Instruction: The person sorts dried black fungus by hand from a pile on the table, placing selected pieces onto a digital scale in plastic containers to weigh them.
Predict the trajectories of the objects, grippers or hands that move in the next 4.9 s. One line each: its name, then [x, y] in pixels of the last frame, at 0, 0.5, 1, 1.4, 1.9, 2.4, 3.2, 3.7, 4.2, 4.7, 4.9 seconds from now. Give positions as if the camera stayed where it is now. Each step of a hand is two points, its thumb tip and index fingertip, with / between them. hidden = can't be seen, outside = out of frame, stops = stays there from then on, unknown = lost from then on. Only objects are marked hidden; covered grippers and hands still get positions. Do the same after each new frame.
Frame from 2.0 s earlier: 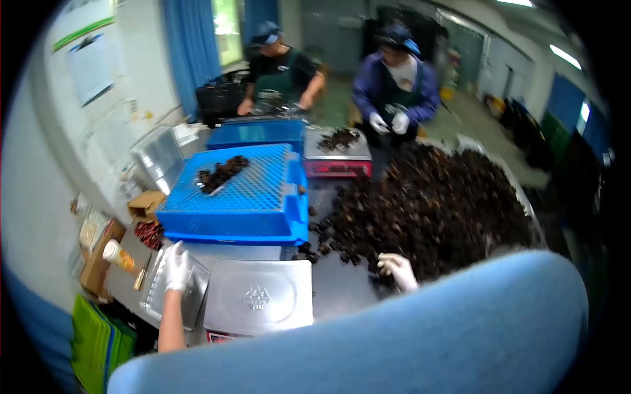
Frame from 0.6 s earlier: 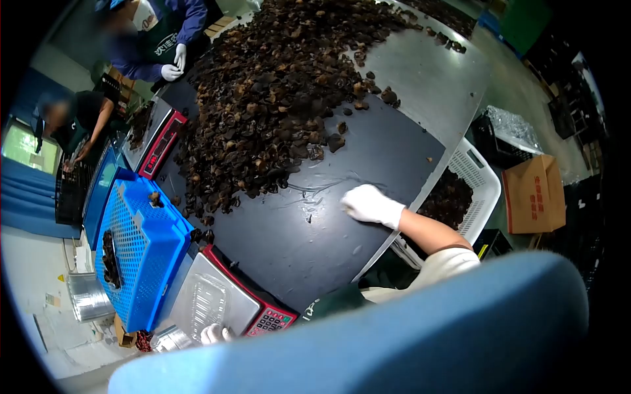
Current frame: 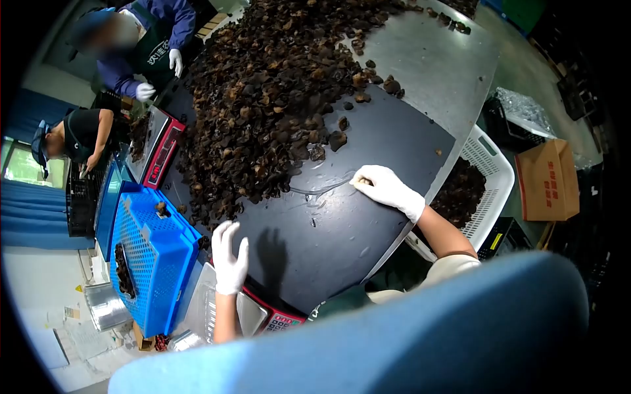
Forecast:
left hand: [244, 241]/[237, 225] [270, 190]/[259, 171] [231, 194]/[211, 183] [285, 222]/[274, 202] [301, 254]/[287, 227] [317, 288]/[296, 267] [307, 285]/[299, 282] [291, 276]/[284, 272] [305, 271]/[289, 257] [298, 277]/[279, 263] [299, 277]/[279, 262]
right hand: [355, 187]/[354, 184] [309, 224]/[309, 220] [366, 141]/[366, 139] [279, 190]/[272, 168] [284, 191]/[276, 168] [327, 234]/[313, 208] [306, 261]/[299, 256] [337, 204]/[339, 208] [336, 235]/[332, 230] [401, 207]/[383, 224] [353, 234]/[353, 222]

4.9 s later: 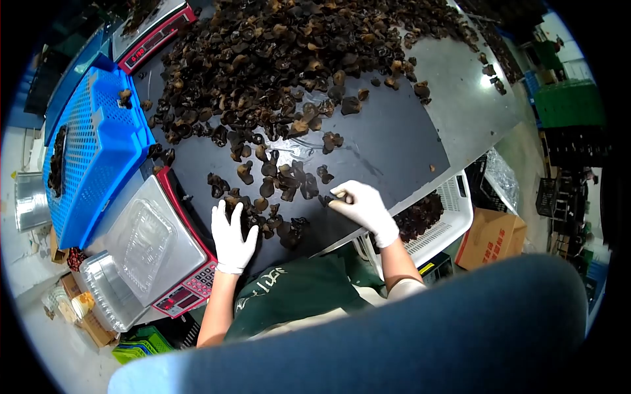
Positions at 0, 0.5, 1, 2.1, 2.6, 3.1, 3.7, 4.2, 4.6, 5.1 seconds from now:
handful of black fungus: [278, 212] [278, 212] [262, 211] [257, 211] stops
left hand: [253, 228]/[239, 203] [251, 225]/[236, 200] [247, 198]/[241, 175] [233, 209]/[222, 192] [258, 174]/[258, 167] [238, 140]/[227, 121] [231, 224]/[227, 211] [244, 226]/[221, 210] [243, 224]/[221, 209] [235, 221]/[215, 209]
right hand: [333, 204]/[337, 193] [445, 229]/[432, 215] [273, 235]/[264, 225] [411, 161]/[381, 157] [271, 171]/[265, 152] [278, 123]/[279, 101] [305, 185]/[299, 181] [279, 107]/[275, 102] [249, 118]/[252, 111] [253, 122]/[253, 111]

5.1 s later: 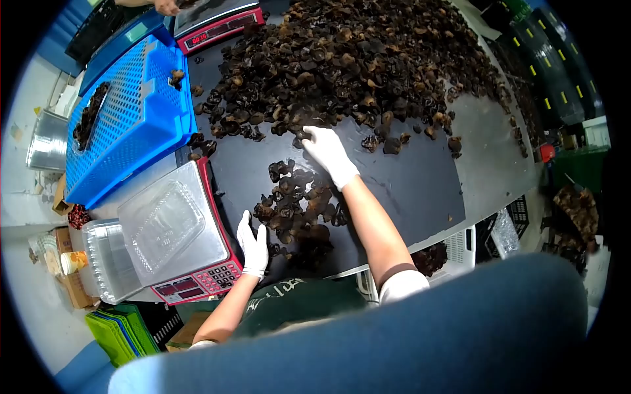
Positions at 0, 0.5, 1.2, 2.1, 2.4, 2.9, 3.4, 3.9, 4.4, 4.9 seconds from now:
handful of black fungus: [302, 219] [302, 219] [302, 219] [302, 219] [299, 230] [306, 235] [286, 225] [165, 242] [156, 241] [173, 225]
left hand: [262, 227]/[245, 211] [249, 221]/[240, 209] [244, 215]/[242, 203] [355, 272]/[360, 260] [284, 230]/[283, 219] [289, 261]/[254, 223] [298, 233]/[278, 210] [168, 236]/[149, 219] [142, 236]/[136, 226] [147, 244]/[138, 231]
right hand: [304, 139]/[306, 128] [478, 217]/[468, 225] [310, 249]/[309, 250] [325, 223]/[325, 215] [302, 235]/[302, 205] [339, 261]/[343, 217] [287, 239]/[283, 212] [175, 258]/[148, 237] [161, 258]/[137, 222] [256, 232]/[241, 211]

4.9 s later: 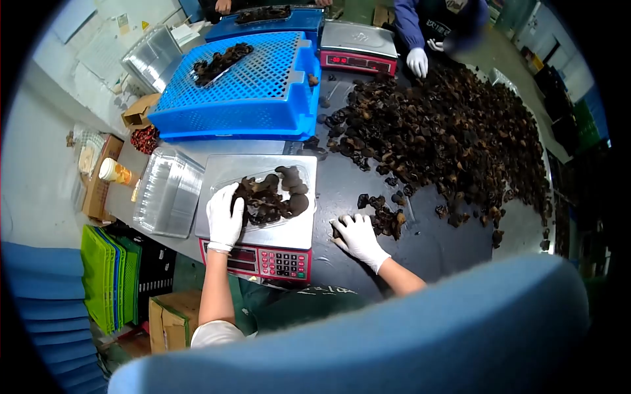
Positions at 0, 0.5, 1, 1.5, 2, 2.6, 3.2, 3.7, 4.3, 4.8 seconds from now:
clear plastic tray: [262, 198] [262, 198] [276, 203] [277, 205] [286, 202] stops
handful of black fungus: [268, 198] [274, 197] [280, 202] [275, 204] [285, 202] stops
left hand: [240, 199]/[237, 184] [264, 218]/[251, 187] [263, 223]/[256, 194] [259, 231]/[231, 184] [203, 212]/[192, 194] [238, 215]/[229, 195] [202, 217]/[192, 201] [231, 220]/[222, 208] [234, 218]/[225, 205] [223, 221]/[216, 210]
right hand: [335, 240]/[334, 217] [355, 235]/[351, 222] [311, 204]/[308, 182] [311, 205]/[303, 181] [365, 222]/[369, 204] [333, 212]/[335, 203] [373, 198]/[376, 181] [346, 219]/[347, 203] [364, 200]/[362, 195] [321, 197]/[323, 170]

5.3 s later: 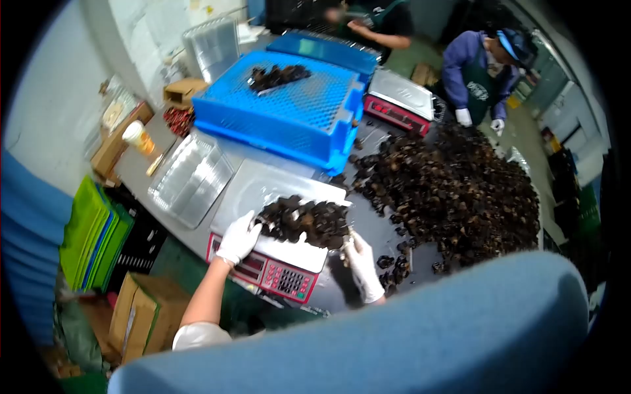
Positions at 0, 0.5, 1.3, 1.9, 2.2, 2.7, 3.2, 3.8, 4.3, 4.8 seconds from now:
clear plastic tray: [302, 223] [304, 135] [299, 92] stops
clear plastic tray: hidden [188, 178] [204, 167] [201, 171] [198, 173] [229, 179] [289, 232] [289, 218] stops
handful of black fungus: [302, 222] [304, 132] [299, 92] stops
small clump of black fungus: hidden [373, 221] [373, 221] [391, 278] [385, 280] [396, 266] [313, 214] [303, 230] stops
few black fungus pieces: hidden hidden hidden hidden hidden [377, 283] [377, 283] [377, 283] [363, 287] [349, 293]
left hand: [259, 225]/[252, 214] [257, 136]/[258, 129] [200, 161]/[189, 148] [193, 168]/[190, 168] [190, 163]/[187, 166] [223, 178]/[225, 174] [294, 257]/[304, 256] [314, 268]/[322, 261] [358, 295]/[365, 285] [357, 284]/[361, 291]
right hand: [346, 241]/[344, 229] [344, 147]/[347, 137] [431, 265]/[432, 258] [389, 253]/[398, 241] [368, 296]/[379, 271] [401, 265]/[398, 264] [327, 226]/[326, 219] [390, 272]/[394, 264] [373, 281]/[375, 279] [367, 281]/[370, 274]

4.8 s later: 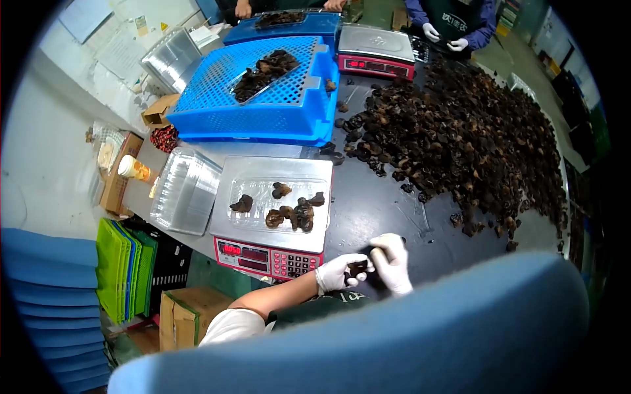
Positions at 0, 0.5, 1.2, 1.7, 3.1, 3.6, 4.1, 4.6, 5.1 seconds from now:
few black fungus pieces: [357, 268] [241, 186] [250, 184] [250, 184] hidden hidden hidden hidden hidden
left hand: [363, 257]/[369, 264] [282, 196]/[279, 188] [394, 293]/[406, 282] [375, 278]/[382, 246] [426, 253]/[439, 232] [427, 253]/[439, 232] [423, 278]/[429, 268] [356, 125]/[339, 120] [406, 122]/[397, 110]
right hand: [371, 253]/[373, 245] [366, 277]/[370, 262] [454, 293]/[456, 286] [429, 246]/[437, 237] [507, 171]/[509, 165] [458, 159]/[458, 143] [445, 201]/[451, 174] [494, 177]/[500, 173] [442, 175]/[443, 157]

